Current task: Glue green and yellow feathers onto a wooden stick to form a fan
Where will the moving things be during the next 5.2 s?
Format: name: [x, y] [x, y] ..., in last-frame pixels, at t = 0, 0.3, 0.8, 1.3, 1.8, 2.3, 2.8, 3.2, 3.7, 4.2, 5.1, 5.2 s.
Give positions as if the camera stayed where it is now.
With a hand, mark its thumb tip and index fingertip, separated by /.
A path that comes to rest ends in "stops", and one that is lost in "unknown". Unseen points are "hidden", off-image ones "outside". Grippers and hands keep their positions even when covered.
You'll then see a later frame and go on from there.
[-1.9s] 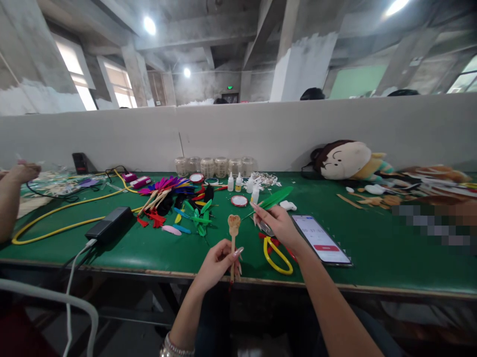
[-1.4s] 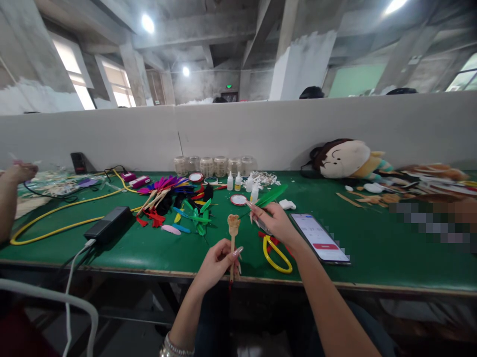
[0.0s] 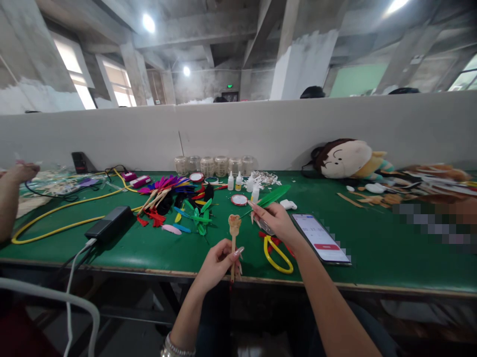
right hand: [251, 205]/[254, 219] [249, 206]/[254, 221] [249, 207]/[252, 221] [248, 207]/[253, 221] [247, 206]/[252, 222] [240, 211]/[251, 230] [239, 213]/[249, 230] stops

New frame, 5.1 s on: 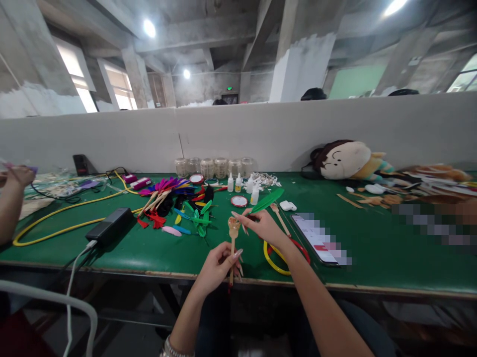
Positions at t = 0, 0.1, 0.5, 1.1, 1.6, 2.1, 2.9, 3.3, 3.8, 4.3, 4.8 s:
green feather: [267, 200] [267, 200] [267, 200] [265, 200] [266, 200] [265, 200] [196, 196] [195, 196] [255, 199] [255, 195] [244, 189]
green feather: hidden hidden hidden hidden hidden hidden hidden hidden hidden [211, 235] [251, 207]
left hand: [239, 252]/[238, 257] [239, 252]/[238, 257] [240, 252]/[237, 258] [239, 252]/[238, 257] [239, 252]/[238, 257] [240, 253]/[238, 257] [231, 243]/[238, 245] [230, 245]/[237, 249] [236, 254]/[236, 258] [235, 253]/[234, 253] [233, 248]/[232, 249]
right hand: [237, 216]/[246, 230] [237, 216]/[246, 231] [238, 215]/[247, 231] [236, 215]/[247, 232] [236, 215]/[246, 231] [236, 216]/[246, 231] [240, 233]/[250, 236] [243, 198]/[241, 207] [202, 238]/[211, 239] [224, 235]/[231, 240] [254, 223]/[254, 225]

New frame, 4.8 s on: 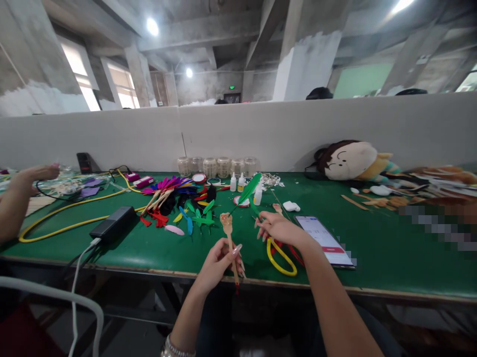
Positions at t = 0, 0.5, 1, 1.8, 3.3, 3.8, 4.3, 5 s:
wooden stick: [231, 247] [228, 245] [224, 244] [213, 242] stops
green feather: [249, 189] [238, 187] [224, 187] [217, 187] [224, 189] stops
green feather: [255, 207] [254, 197] [242, 201] [241, 221] [242, 220] [243, 219] [243, 219] [250, 215]
left hand: [237, 249]/[236, 250] [237, 245]/[238, 244] [231, 241]/[230, 244] [228, 238]/[219, 245] [230, 238]/[221, 246] [230, 238]/[222, 245] [230, 239]/[221, 245] [236, 241]/[221, 245]
right hand: [258, 224]/[258, 225] [257, 214]/[256, 216] [241, 216]/[234, 222] [229, 237]/[238, 245] [228, 232]/[242, 248] [229, 231]/[242, 248] [229, 232]/[242, 249] [237, 224]/[250, 244]

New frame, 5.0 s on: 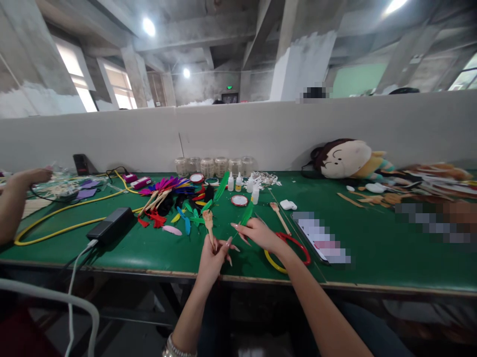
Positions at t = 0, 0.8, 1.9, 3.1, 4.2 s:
wooden stick: [212, 241] [221, 246] [222, 244] [228, 246] [229, 247]
green feather: [221, 188] [246, 194] [238, 191] [257, 196] [262, 197]
green feather: [247, 214] [254, 210] hidden [264, 205] [265, 206]
left hand: [232, 239]/[218, 244] [245, 259]/[229, 253] [226, 236]/[228, 247] [234, 244]/[235, 253] [234, 245]/[236, 255]

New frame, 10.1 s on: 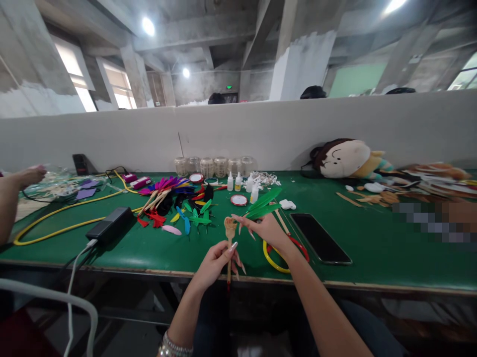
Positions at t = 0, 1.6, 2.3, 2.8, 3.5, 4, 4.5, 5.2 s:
green feather: [265, 198] [189, 204] [200, 199] [200, 198] [205, 204] [214, 200] stops
green feather: [265, 209] [192, 215] [202, 210] [203, 210] hidden hidden hidden hidden
left hand: [234, 246]/[236, 256] [232, 245]/[240, 243] [234, 247]/[240, 248] [235, 247]/[239, 247] [225, 239]/[227, 244] [229, 241]/[230, 244] stops
right hand: [237, 220]/[244, 230] [208, 232]/[204, 228] [213, 229]/[211, 213] [221, 229]/[217, 220] [225, 209]/[226, 217] [207, 226]/[201, 220] [212, 220]/[209, 221] [223, 225]/[232, 220]

